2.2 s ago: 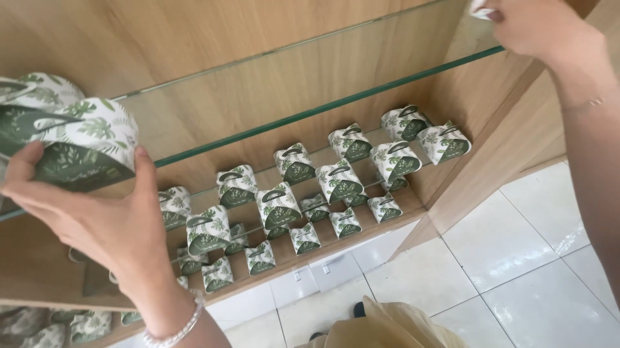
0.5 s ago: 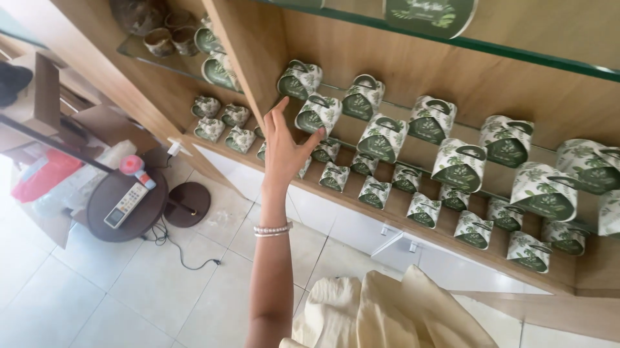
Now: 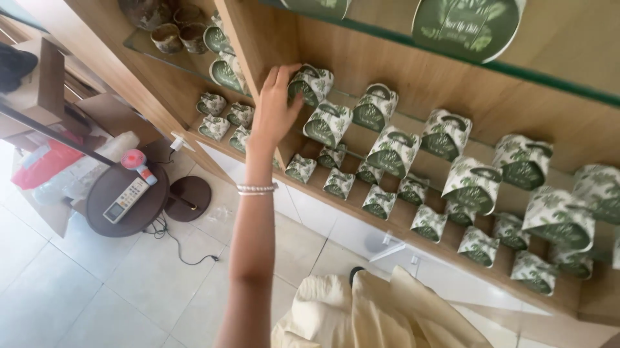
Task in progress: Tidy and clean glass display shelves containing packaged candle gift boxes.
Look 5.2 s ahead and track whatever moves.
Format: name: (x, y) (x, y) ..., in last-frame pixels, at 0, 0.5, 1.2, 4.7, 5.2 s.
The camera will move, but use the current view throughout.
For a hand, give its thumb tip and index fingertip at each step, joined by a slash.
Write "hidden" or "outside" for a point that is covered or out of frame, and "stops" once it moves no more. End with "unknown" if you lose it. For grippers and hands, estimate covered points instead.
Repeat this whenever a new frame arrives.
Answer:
white folded tissue: hidden (549, 173) (396, 153) outside outside
green leaf-print gift box: (467, 27) (467, 27) (467, 27) outside outside
green leaf-print gift box: (327, 124) (327, 124) (334, 104) hidden outside
green leaf-print gift box: (311, 84) (333, 97) (327, 51) stops
green leaf-print gift box: (318, 7) (318, 7) (318, 7) (318, 7) outside
left hand: (299, 93)/(297, 65) (327, 88)/(336, 70) (348, 149)/(364, 110) unknown

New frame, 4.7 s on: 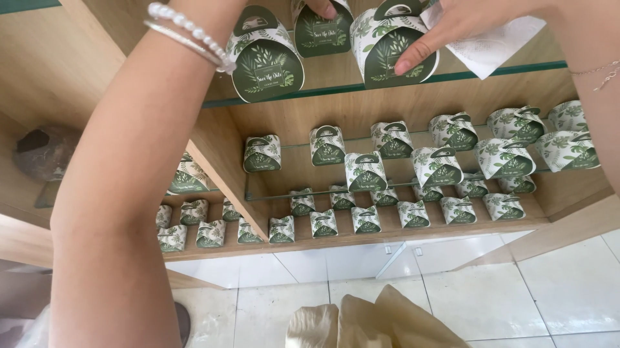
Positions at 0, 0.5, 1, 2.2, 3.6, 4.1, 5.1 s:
white folded tissue: (492, 43) (540, 17) (525, 15) (507, 2) (322, 167) (394, 230) outside
green leaf-print gift box: hidden (442, 17) (442, 9) outside hidden outside outside
green leaf-print gift box: (263, 153) (263, 153) (263, 153) (263, 153) (292, 156) (317, 239) (549, 20)
green leaf-print gift box: (264, 58) (261, 62) (267, 59) (235, 58) stops
right hand: (412, 73)/(448, 37) (481, 62)/(516, 34) (466, 31)/(499, 12) outside (328, 174)/(323, 162) (365, 247)/(370, 205) (572, 67)/outside

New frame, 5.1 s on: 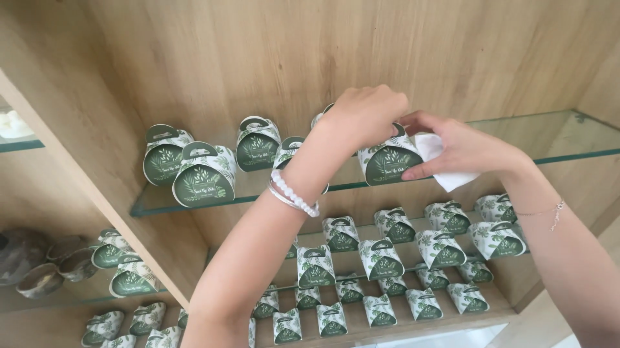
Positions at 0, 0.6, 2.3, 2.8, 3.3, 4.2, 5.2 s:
white folded tissue: (448, 166) (452, 169) (379, 333) (563, 183) (462, 132) (453, 134) (532, 227)
green leaf-print gift box: (389, 157) (392, 166) (356, 168) (356, 168) (356, 168) (388, 147) (409, 134)
green leaf-print gift box: (315, 266) (315, 266) (327, 304) (457, 126) (404, 118) (402, 125) (430, 102)
left hand: (391, 131)/(390, 118) (402, 143)/(393, 110) (317, 339)/(329, 260) (443, 132)/(421, 115) (393, 127)/(371, 113) (384, 164)/(371, 126) (420, 264)/(407, 203)
right hand: (408, 180)/(397, 127) (426, 180)/(422, 105) (353, 328)/(346, 278) (531, 129)/(523, 136) (424, 130)/(429, 121) (417, 137)/(422, 124) (485, 234)/(456, 189)

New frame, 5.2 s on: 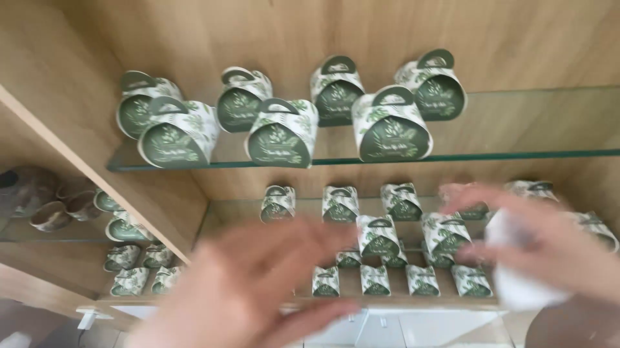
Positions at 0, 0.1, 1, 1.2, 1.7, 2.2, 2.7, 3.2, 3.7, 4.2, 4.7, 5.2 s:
white folded tissue: (518, 261) (440, 281) (344, 292) (335, 283) (343, 309) (498, 316) (559, 193) (589, 187) (381, 316) (314, 221) (226, 221) (272, 231)
green leaf-print gift box: (278, 204) (278, 204) (276, 207) (274, 213) (259, 234) (385, 238) (472, 133) (502, 119) stops
left hand: (349, 313)/(348, 237) (322, 332)/(318, 270) (285, 224)/(281, 187) (275, 230)/(272, 189) (265, 243)/(260, 213) (394, 271)/(377, 181) (485, 126)/(450, 88) (491, 122)/(457, 50) (357, 339)/(349, 316) outside outside outside
right hand: (463, 257)/(440, 199) (402, 312)/(374, 254) (309, 264)/(309, 246) (309, 255)/(307, 238) (322, 276)/(318, 255) (440, 288)/(448, 203) (498, 164)/(485, 108) (579, 123)/(568, 99) (383, 312)/(374, 292) (308, 237)/(308, 223) (224, 248)/(207, 221) (259, 257)/(261, 238)

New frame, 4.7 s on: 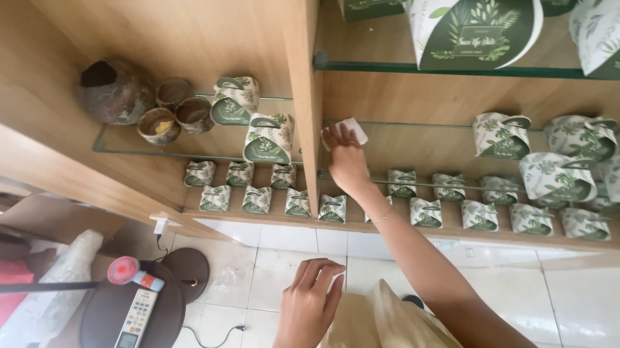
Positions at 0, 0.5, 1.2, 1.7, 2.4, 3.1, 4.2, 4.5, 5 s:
white folded tissue: (347, 132) (400, 147) (350, 163) (440, 141) (482, 191) (556, 278) outside outside outside
green leaf-print gift box: (557, 178) (557, 178) (557, 178) (557, 178) (557, 178) (557, 178) (613, 184) outside outside
left hand: (338, 279)/(340, 272) (356, 284)/(357, 282) (353, 287)/(355, 282) (361, 289)/(362, 284) (422, 297)/(422, 289) (553, 163)/(544, 127) outside outside unknown
right hand: (343, 160)/(326, 131) (386, 172)/(383, 153) (345, 180)/(326, 161) (428, 160)/(424, 133) (467, 205)/(465, 182) (572, 278)/(551, 259) (617, 218)/outside outside outside

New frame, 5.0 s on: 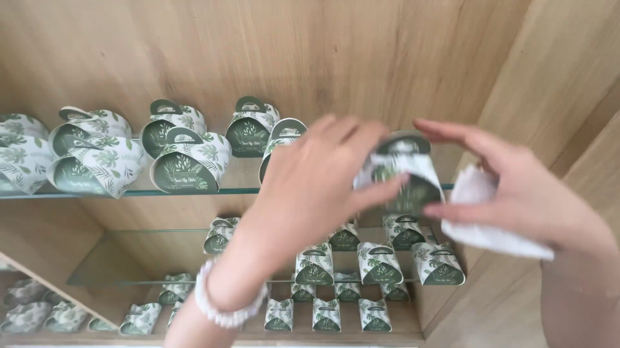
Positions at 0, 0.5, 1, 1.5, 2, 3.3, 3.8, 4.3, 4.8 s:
white folded tissue: (484, 220) (433, 128) (413, 142) (442, 173) (322, 320) (359, 325) (504, 222) (456, 144) (449, 143)
green leaf-print gift box: (402, 176) (369, 111) (357, 128) (338, 144) stops
green leaf-print gift box: (221, 235) (221, 235) (221, 235) (221, 235) (232, 242) (289, 287) (397, 168) (379, 120) (375, 122)
left hand: (401, 180)/(381, 138) (366, 113)/(353, 83) (357, 131)/(345, 92) (347, 116)/(324, 96) (243, 259)/(229, 235) (278, 328)/(273, 256) (380, 207)/(366, 134) (359, 141)/(357, 121) (354, 145)/(353, 125)
right hand: (434, 219)/(420, 130) (390, 130)/(379, 86) (375, 143)/(366, 109) (404, 147)/(407, 106) (278, 305)/(279, 274) (308, 326)/(305, 247) (443, 209)/(434, 136) (393, 137)/(385, 108) (385, 135)/(383, 107)

